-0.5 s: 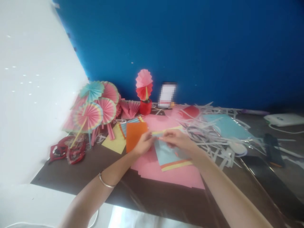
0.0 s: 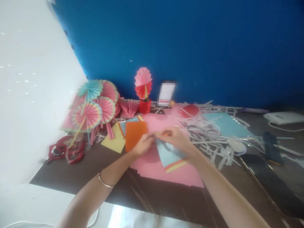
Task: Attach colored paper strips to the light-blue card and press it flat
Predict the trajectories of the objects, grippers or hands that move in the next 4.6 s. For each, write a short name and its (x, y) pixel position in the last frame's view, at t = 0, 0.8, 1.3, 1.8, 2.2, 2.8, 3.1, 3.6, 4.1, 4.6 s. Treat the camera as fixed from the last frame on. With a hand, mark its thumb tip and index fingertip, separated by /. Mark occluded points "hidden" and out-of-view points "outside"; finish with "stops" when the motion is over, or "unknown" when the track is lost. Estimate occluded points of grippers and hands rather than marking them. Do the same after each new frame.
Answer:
right hand: (157, 136)/(160, 138) (156, 136)/(161, 140) (158, 136)/(160, 139) (160, 134)/(166, 138) (161, 134)/(169, 140) (160, 135)/(166, 140) (162, 136)/(166, 141) (163, 136)/(166, 140) stops

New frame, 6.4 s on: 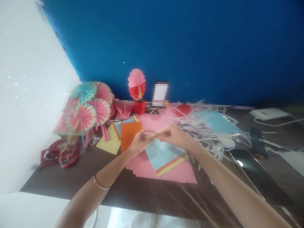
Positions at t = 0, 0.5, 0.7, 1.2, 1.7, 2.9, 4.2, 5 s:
light-blue card with yellow and orange strips: (165, 153) (165, 153) (164, 153) (164, 158) (165, 156) (164, 159) (163, 159) (175, 143)
left hand: (156, 139)/(153, 133) (155, 138)/(153, 134) (155, 138)/(152, 135) (156, 140)/(158, 139) (157, 140)/(158, 141) (157, 141)/(159, 140) (156, 142)/(160, 137) (141, 129)/(141, 125)
right hand: (160, 137)/(158, 137) (163, 131)/(164, 135) (162, 131)/(162, 134) (158, 135)/(158, 137) (161, 133)/(160, 133) unknown

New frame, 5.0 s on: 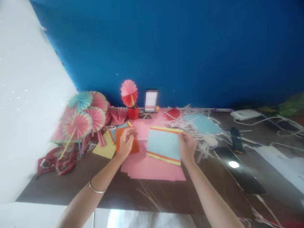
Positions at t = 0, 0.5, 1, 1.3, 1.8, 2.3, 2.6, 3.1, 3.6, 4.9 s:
light-blue card with yellow and orange strips: (165, 144) (167, 145) (162, 143) (154, 141) (155, 141) (152, 143) stops
orange paper sheet: (127, 141) (127, 141) (112, 133) stops
left hand: (134, 133)/(134, 130) (120, 137)/(118, 130) (107, 132)/(100, 124) (152, 161)/(154, 152) (142, 152)/(151, 148) (137, 154)/(142, 151) (138, 155)/(141, 155) (137, 151)/(138, 154) (136, 151)/(141, 152) (146, 166)/(150, 154)
right hand: (180, 133)/(177, 134) (185, 134)/(181, 135) (181, 138)/(180, 132) (169, 151)/(167, 141) (173, 154)/(166, 152) (168, 156)/(162, 153) (168, 154)/(164, 156) (165, 151)/(167, 155) (165, 151)/(166, 154) (153, 164)/(152, 153)

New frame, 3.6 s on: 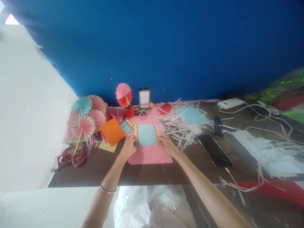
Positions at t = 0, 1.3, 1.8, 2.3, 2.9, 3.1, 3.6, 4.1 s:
light-blue card with yellow and orange strips: (147, 135) (148, 135) (148, 135) (147, 135) (152, 150) (150, 149) stops
left hand: (134, 144)/(139, 145) (143, 155)/(146, 145) (141, 155)/(147, 145) unknown
right hand: (159, 141)/(159, 144) (149, 153)/(148, 145) (158, 153)/(158, 144) (163, 145)/(158, 145) (164, 135)/(164, 138) (161, 133)/(162, 136) (161, 138)/(161, 141) (161, 140)/(160, 143)

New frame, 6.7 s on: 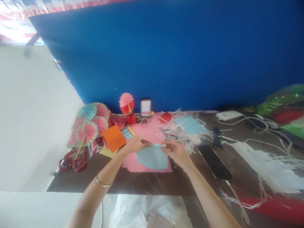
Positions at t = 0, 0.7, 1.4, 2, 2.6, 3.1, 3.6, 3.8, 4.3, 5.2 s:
light-blue card with yellow and orange strips: (153, 156) (155, 156) (157, 157) (159, 155) (157, 154) (158, 153) (153, 147) (151, 135) (149, 145) (148, 145)
left hand: (153, 144)/(153, 145) (153, 144)/(153, 145) (158, 145)/(159, 147) (153, 144)/(153, 147) (149, 149)/(149, 148) (146, 149)/(147, 148) (145, 143)/(147, 145) (141, 145)/(143, 143) (138, 155)/(138, 156) (138, 151)/(138, 150)
right hand: (161, 148)/(160, 144) (163, 144)/(161, 143) (161, 146)/(160, 144) (165, 143)/(166, 143) (166, 144)/(167, 143) (169, 143)/(169, 142) (163, 144)/(161, 144) (164, 146)/(158, 145) (152, 156)/(150, 157) (153, 152)/(155, 153)

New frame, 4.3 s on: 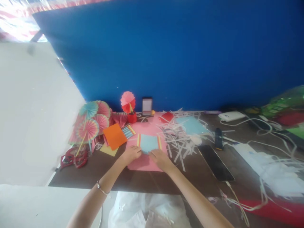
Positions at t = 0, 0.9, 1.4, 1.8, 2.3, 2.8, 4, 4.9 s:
left hand: (138, 153)/(139, 155) (138, 150)/(139, 149) (139, 150)/(141, 148) (138, 151)/(139, 150) (137, 151)/(137, 148) (139, 151)/(136, 148) (146, 159)/(147, 149) (147, 159)/(148, 149)
right hand: (152, 155)/(150, 156) (153, 151)/(156, 152) (153, 152)/(158, 152) (154, 153)/(158, 151) (154, 139)/(152, 137) (150, 113)/(149, 110) (149, 160)/(146, 150) (159, 163)/(157, 152)

